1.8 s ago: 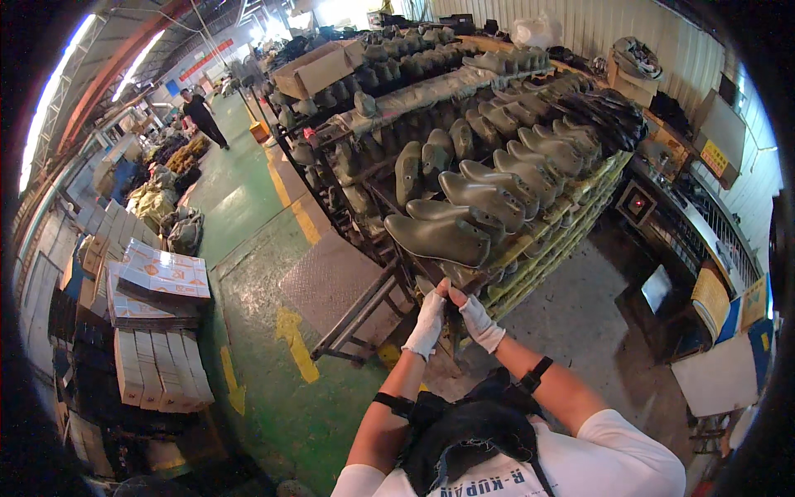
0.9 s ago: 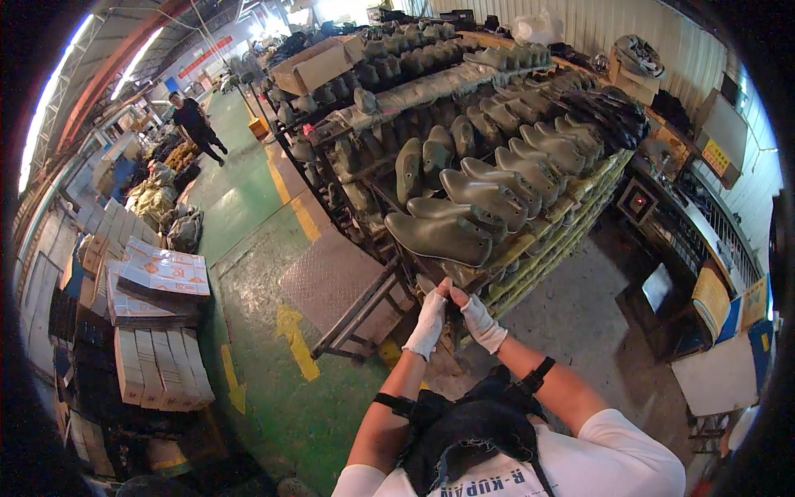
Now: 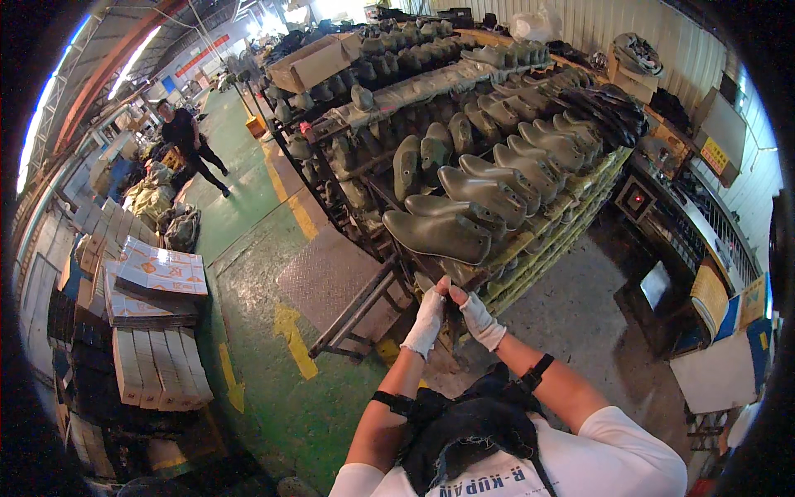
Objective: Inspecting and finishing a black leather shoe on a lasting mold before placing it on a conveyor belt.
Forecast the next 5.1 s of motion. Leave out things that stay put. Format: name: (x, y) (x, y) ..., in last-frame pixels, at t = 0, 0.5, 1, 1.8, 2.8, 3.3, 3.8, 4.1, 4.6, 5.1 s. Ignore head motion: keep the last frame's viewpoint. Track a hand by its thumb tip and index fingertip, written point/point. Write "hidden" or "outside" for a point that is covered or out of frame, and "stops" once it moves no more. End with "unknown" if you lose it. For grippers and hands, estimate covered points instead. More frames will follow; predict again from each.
left hand: (439, 278)/(451, 288) (439, 275)/(453, 283) (442, 280)/(450, 276) (443, 279)/(453, 292) (442, 276)/(455, 289) (436, 278)/(451, 290) (425, 280)/(437, 292) (424, 282)/(436, 288) (447, 283)/(456, 297) (458, 277)/(471, 284)
right hand: (451, 292)/(439, 287) (453, 294)/(442, 281) (454, 292)/(442, 281) (452, 293)/(440, 289) (456, 292)/(442, 282) (449, 291)/(438, 285) (438, 297)/(427, 295) (442, 295)/(431, 289) (451, 302)/(440, 293) (468, 288)/(459, 279)

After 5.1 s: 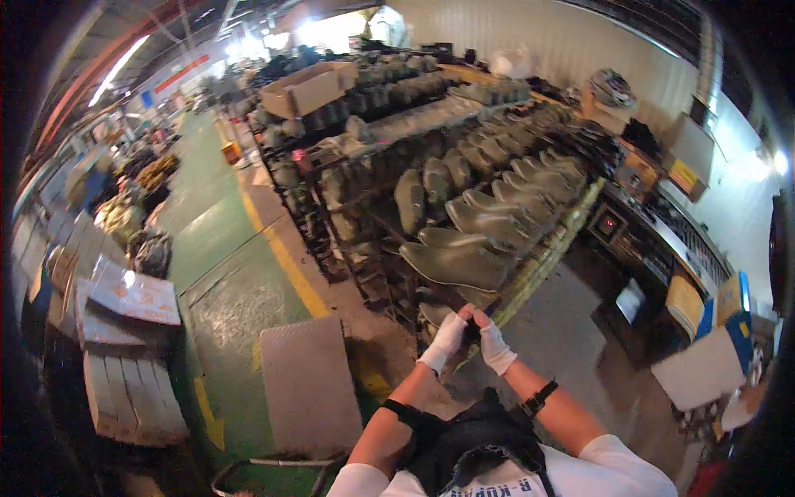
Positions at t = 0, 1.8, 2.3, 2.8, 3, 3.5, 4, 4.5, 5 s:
left hand: (458, 306)/(469, 313) (508, 310)/(504, 322) (538, 283)/(535, 288) (567, 285)/(560, 287) (584, 282)/(578, 286) (590, 277)/(585, 283) (590, 259)/(591, 266) (597, 290)/(595, 296) (653, 315)/(652, 323)
right hand: (469, 316)/(457, 309) (564, 429)/(557, 432) (606, 377)/(601, 380) (630, 367)/(628, 370) (677, 287)/(670, 293) (728, 198)/(717, 196) (700, 167)/(694, 171) (674, 295)/(672, 304) (706, 281)/(706, 287)

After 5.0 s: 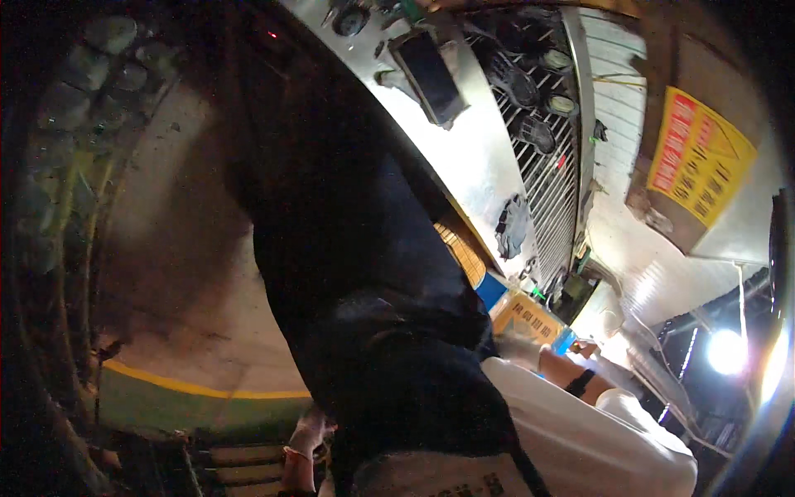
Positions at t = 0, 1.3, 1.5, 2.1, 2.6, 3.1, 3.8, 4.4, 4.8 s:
left hand: (311, 397)/(312, 392) (385, 353)/(375, 354) (373, 331)/(361, 342) (409, 357)/(404, 355) (383, 351)/(379, 354) (346, 376)/(344, 373) (326, 395)/(316, 390) (289, 336)/(275, 328) (283, 324)/(269, 311)
right hand: (490, 348)/(486, 344) (461, 241)/(466, 229) (449, 225)/(455, 210) (483, 265)/(481, 257) (467, 239)/(460, 227) (476, 227)/(474, 222) (475, 203)/(477, 192) (403, 180)/(390, 178) (419, 249)/(418, 240)

